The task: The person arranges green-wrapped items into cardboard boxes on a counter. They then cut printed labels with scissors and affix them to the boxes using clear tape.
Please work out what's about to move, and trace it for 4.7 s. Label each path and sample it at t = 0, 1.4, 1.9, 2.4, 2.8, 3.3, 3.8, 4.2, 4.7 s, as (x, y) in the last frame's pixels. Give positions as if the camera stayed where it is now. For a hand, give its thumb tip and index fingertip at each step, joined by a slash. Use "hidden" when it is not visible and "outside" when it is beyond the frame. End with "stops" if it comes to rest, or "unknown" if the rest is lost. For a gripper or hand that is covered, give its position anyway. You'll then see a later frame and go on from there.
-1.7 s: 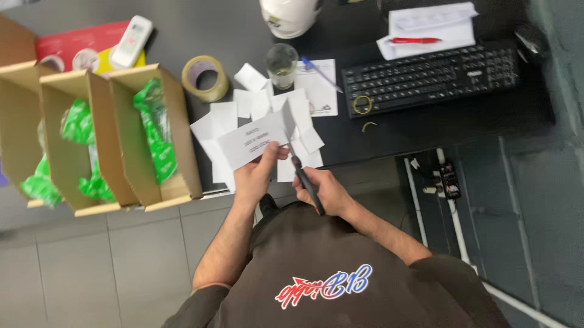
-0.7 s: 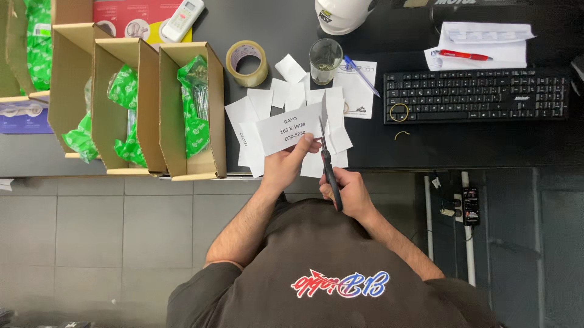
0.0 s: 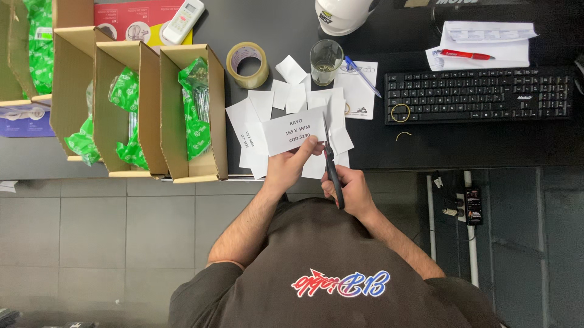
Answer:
black and red scissors: (329, 157) (358, 140) (373, 132) (376, 127) (335, 156) (309, 169) (314, 163) stops
white printed label (RAYO 165 x 4MM): (296, 131) (306, 160) (319, 164) (309, 155) (261, 132) (258, 130) (271, 131) stops
left hand: (316, 138)/(322, 142) (313, 178)/(316, 164) (300, 169)/(302, 164) (332, 172)/(329, 164) (287, 129)/(291, 136) (284, 125)/(286, 132) (297, 130)/(299, 143) stops
right hand: (319, 182)/(324, 184) (325, 170)/(331, 149) (342, 159)/(347, 148) (341, 152)/(346, 145) (319, 183)/(322, 177) (305, 198)/(310, 193) (309, 192)/(313, 188) stops

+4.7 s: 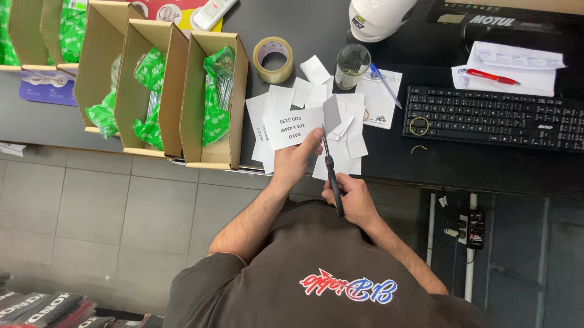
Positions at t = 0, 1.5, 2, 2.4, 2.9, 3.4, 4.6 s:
black and red scissors: (329, 163) (334, 156) (345, 143) (376, 132) (369, 133) (325, 161) (330, 160)
white printed label (RAYO 165 x 4MM): (295, 128) (304, 132) (304, 129) (323, 147) (317, 126) (293, 106) (303, 110)
left hand: (318, 132)/(317, 141) (330, 136)/(328, 156) (328, 134)/(324, 147) (332, 166)/(331, 160) (325, 142)/(322, 142) (306, 123)/(305, 124) (313, 126)/(314, 128)
right hand: (321, 190)/(326, 191) (323, 180)/(328, 186) (333, 160)/(335, 174) (344, 153)/(352, 148) (341, 156)/(346, 151) (316, 190)/(320, 179) (320, 185)/(325, 184)

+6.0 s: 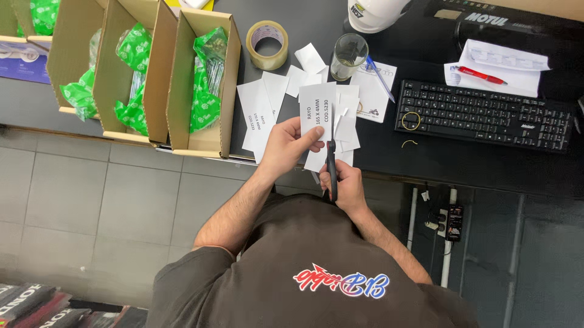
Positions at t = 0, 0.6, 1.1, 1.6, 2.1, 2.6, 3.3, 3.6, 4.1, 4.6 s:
black and red scissors: (331, 149) (336, 148) (337, 145) (367, 130) (373, 129) (357, 132) (328, 156) (320, 161) stops
white printed label (RAYO 165 x 4MM): (317, 112) (323, 119) (324, 124) (319, 134) (321, 150) (321, 152) (291, 107) (292, 108) (295, 112) (296, 111)
left hand: (323, 130)/(322, 132) (330, 137)/(326, 138) (330, 140)/(327, 141) (321, 150)/(319, 144) (308, 165)/(311, 146) (311, 145)/(314, 133) (295, 115)/(291, 121) (295, 117)/(292, 123) (302, 120)/(298, 125) (301, 117)/(298, 125)
right hand: (318, 169)/(320, 174) (323, 167)/(323, 174) (325, 163)/(324, 173) (341, 147)/(344, 150) (342, 155)/(348, 146) (331, 161)/(338, 153) (320, 186)/(320, 175) (314, 192)/(317, 181) (312, 189)/(315, 181) (313, 185)/(317, 184)

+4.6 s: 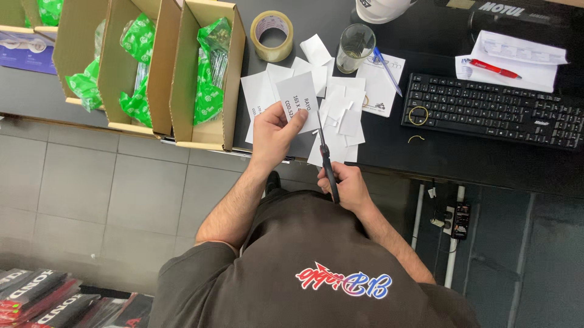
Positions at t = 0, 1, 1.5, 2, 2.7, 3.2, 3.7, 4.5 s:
black and red scissors: (325, 152) (328, 149) (330, 150) (332, 147) (336, 146) (341, 138) (371, 110) (363, 109)
white printed label (RAYO 165 x 4MM): (298, 103) (307, 111) (311, 114) (316, 118) (321, 120) (327, 129) (266, 107) (274, 129)
left hand: (303, 110)/(300, 117) (314, 119)/(312, 123) (320, 123)/(318, 126) (324, 125)/(322, 128) (330, 130)/(328, 131) (334, 136)/(333, 136) (273, 115)/(270, 116) (282, 134)/(281, 133)
right hand: (315, 179)/(320, 178) (315, 174)/(321, 173) (318, 172)/(322, 173) (320, 169)/(323, 170) (321, 165)/(324, 165) (325, 158)/(329, 166) (373, 138)/(387, 125) (313, 146)/(315, 125)

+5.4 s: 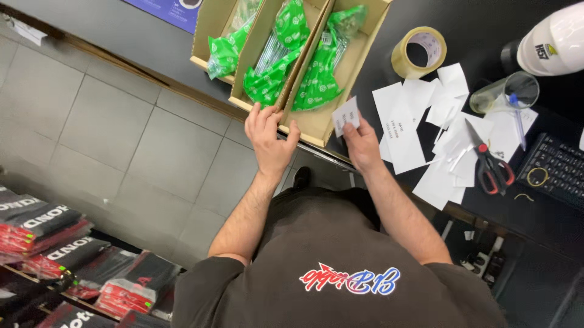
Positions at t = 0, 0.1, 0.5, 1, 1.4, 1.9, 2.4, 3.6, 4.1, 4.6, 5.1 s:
white printed label (RAYO 165 x 4MM): (346, 117) (348, 111) (364, 103) (376, 138) (379, 146) stops
roll of clear tape: (419, 53) (419, 53) (419, 53) (419, 53) (419, 53) (419, 53) (419, 53) (391, 223) (438, 222) (495, 263) (581, 325)
strip of clear tape: hidden hidden hidden hidden hidden hidden hidden hidden (376, 180) (361, 233) (339, 312)
left hand: (294, 122)/(284, 116) (291, 122)/(284, 117) (291, 123)/(279, 115) (351, 148)/(350, 148) (374, 171)/(378, 159) (375, 169)/(372, 155) (365, 159)/(365, 145) (387, 209)/(389, 204) (344, 165)/(343, 165) (198, 259)/(201, 224) (244, 249)/(223, 263)
right hand: (346, 122)/(346, 109) (348, 116)/(348, 103) (363, 111)/(365, 104) (380, 147)/(388, 140) (378, 157)/(390, 143) (430, 163)/(436, 160) (431, 84)/(440, 59) (397, 226)/(391, 220) (443, 235)/(445, 204) unknown

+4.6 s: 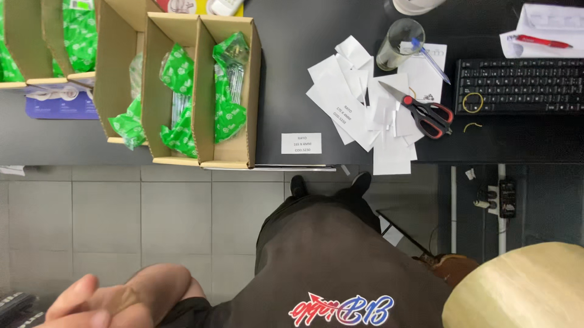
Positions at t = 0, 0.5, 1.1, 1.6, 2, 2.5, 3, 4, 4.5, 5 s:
white printed label (RAYO 165 x 4MM): (301, 143) (301, 143) (301, 143) (301, 143) (301, 143) (301, 143) (301, 143) (315, 168) (299, 187) (296, 210)
roll of clear tape: (424, 212) (503, 242) (348, 59) (346, 69) stops
strip of clear tape: (273, 242) outside outside outside (289, 208) (309, 146) (309, 143) (319, 169) (305, 184) (303, 206)
open cardboard box with green-wrapped spokes: (228, 92) (228, 92) (228, 92) (228, 92) (228, 92) (228, 92) (228, 92) (228, 92) (228, 123) (237, 135)
left hand: outside/(93, 304) (161, 304)/(134, 327) outside outside (240, 203)/(223, 206) (285, 138)/(274, 140) (282, 136)/(271, 134) (288, 167)/(276, 167) (277, 188)/(251, 161) (269, 218)/(248, 186)

